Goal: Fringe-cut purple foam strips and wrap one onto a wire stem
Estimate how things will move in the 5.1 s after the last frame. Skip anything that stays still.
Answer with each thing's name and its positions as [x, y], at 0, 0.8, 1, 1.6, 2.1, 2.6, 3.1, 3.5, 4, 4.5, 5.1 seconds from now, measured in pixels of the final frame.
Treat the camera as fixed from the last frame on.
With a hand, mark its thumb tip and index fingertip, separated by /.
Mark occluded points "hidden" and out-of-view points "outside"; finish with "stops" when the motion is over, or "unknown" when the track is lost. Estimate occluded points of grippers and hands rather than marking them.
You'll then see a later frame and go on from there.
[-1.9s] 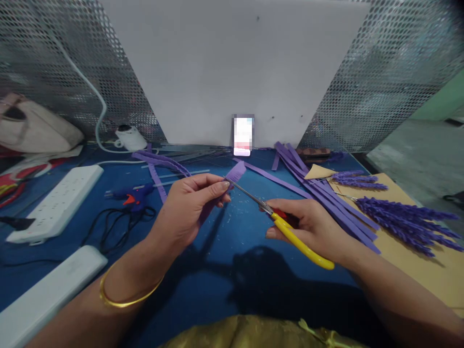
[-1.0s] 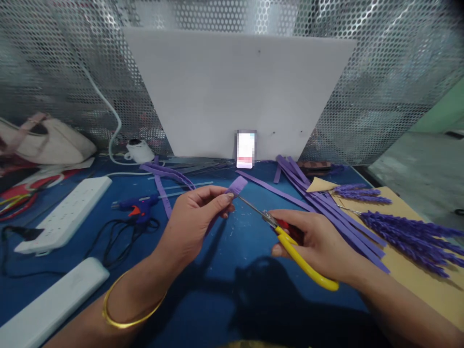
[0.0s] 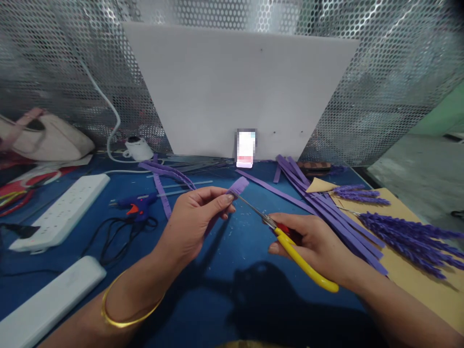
right hand: [266, 249]/[266, 239] [265, 249]/[275, 247] [266, 249]/[271, 243] [267, 247]/[275, 242] [266, 248]/[267, 228] [267, 247]/[268, 232] [264, 248]/[265, 227] [266, 249]/[268, 236] [266, 249]/[273, 241] [266, 249]/[276, 245] [265, 249]/[273, 242]

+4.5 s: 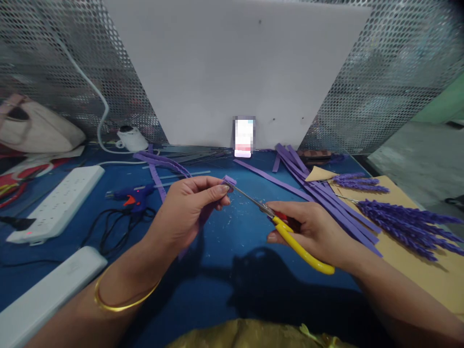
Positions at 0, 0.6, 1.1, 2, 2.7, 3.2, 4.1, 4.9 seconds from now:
right hand: [264, 237]/[273, 233] [262, 237]/[270, 230] [265, 238]/[272, 234] [263, 236]/[262, 212] [262, 233]/[265, 215] [262, 235]/[268, 225] [264, 234]/[267, 219] [265, 233]/[265, 217]

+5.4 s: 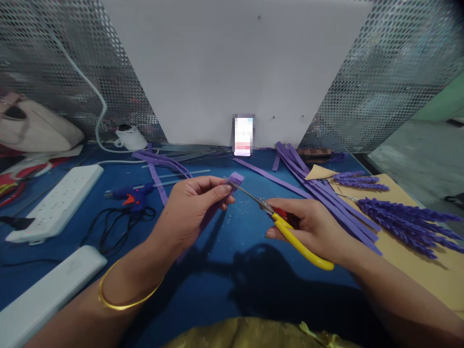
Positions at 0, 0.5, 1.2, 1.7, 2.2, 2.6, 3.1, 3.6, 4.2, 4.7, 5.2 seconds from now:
yellow and red handled scissors: [276, 217] [278, 216] [278, 219] [290, 267] [287, 277] [286, 279] [285, 280] stops
purple foam strip being fringed: [234, 180] [235, 180] [236, 183] [251, 228] [244, 236] stops
left hand: [239, 189]/[233, 189] [239, 188]/[235, 190] [241, 189]/[236, 191] [253, 236]/[249, 238] [245, 242]/[244, 242] [248, 244]/[245, 244] [246, 244]/[245, 247] [247, 246]/[246, 252] [249, 247]/[247, 254] [246, 244]/[245, 248] [245, 246]/[244, 251]
right hand: [264, 233]/[269, 226] [267, 231]/[262, 219] [266, 236]/[265, 222] [279, 284]/[277, 264] [277, 296]/[273, 264] [276, 302]/[271, 266] [274, 303]/[269, 266] [277, 304]/[270, 272] [278, 303]/[273, 280] [275, 304]/[271, 267] [277, 305]/[271, 274]

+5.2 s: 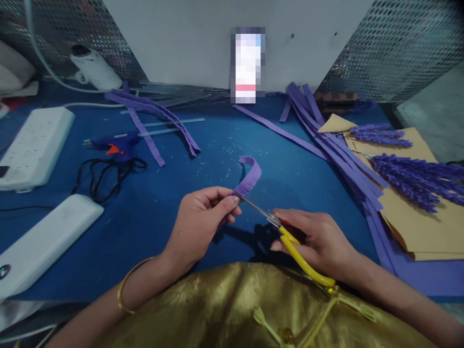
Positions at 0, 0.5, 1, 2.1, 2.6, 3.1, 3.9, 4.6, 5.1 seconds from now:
right hand: [271, 247]/[267, 222] [271, 245]/[267, 218] [272, 250]/[268, 237] [271, 244]/[267, 218] stops

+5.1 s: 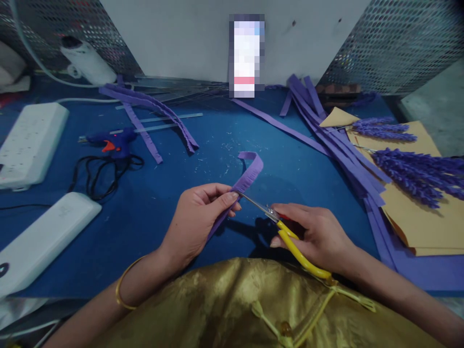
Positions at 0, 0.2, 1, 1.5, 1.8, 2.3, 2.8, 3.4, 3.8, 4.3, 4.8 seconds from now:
yellow and red handled scissors: [281, 224] [281, 224] [283, 226] [281, 225] [281, 224] [282, 225] [281, 225] [280, 227] [274, 218] [275, 214] [275, 207]
purple foam strip being fringed: [239, 188] [239, 188] [239, 188] [238, 185] [238, 185] [238, 185] [239, 186] [237, 186] [236, 182] [239, 180] [243, 174]
left hand: [243, 192]/[240, 195] [243, 193]/[241, 196] [241, 193]/[238, 197] [242, 191]/[239, 191] [242, 191]/[239, 193] [239, 189]/[238, 192] [240, 192]/[239, 196] [241, 189]/[237, 197] [240, 186]/[236, 191] [244, 188]/[238, 190] [249, 182]/[242, 183]
right hand: [270, 241]/[268, 215] [271, 242]/[268, 216] [271, 244]/[267, 226] [269, 242]/[267, 215] [270, 242]/[266, 217] [271, 242]/[267, 218] [271, 243]/[267, 218] [266, 241]/[268, 235] [260, 235]/[273, 229] [262, 229]/[270, 223] [264, 222]/[272, 216]

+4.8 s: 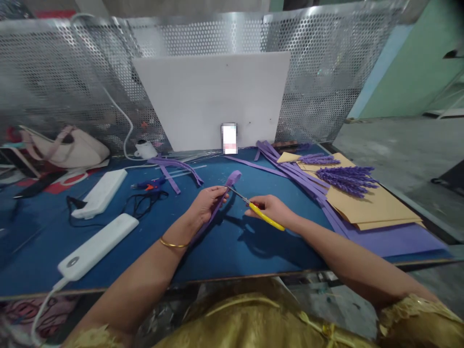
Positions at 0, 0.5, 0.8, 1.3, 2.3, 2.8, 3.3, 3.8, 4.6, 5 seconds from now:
yellow and red handled scissors: [252, 206] [251, 190] [253, 197] [254, 201] [254, 206] stops
purple foam strip being fringed: [228, 185] [222, 171] [223, 178] [225, 184] stops
left hand: [232, 189]/[228, 191] [225, 173]/[223, 178] [226, 181]/[225, 184] [227, 186]/[227, 189] stops
right hand: [246, 215]/[253, 215] [242, 197]/[249, 198] [245, 205]/[247, 200] [245, 209]/[248, 212] [246, 215]/[247, 205] [246, 215]/[248, 207] [244, 216]/[247, 207] stops

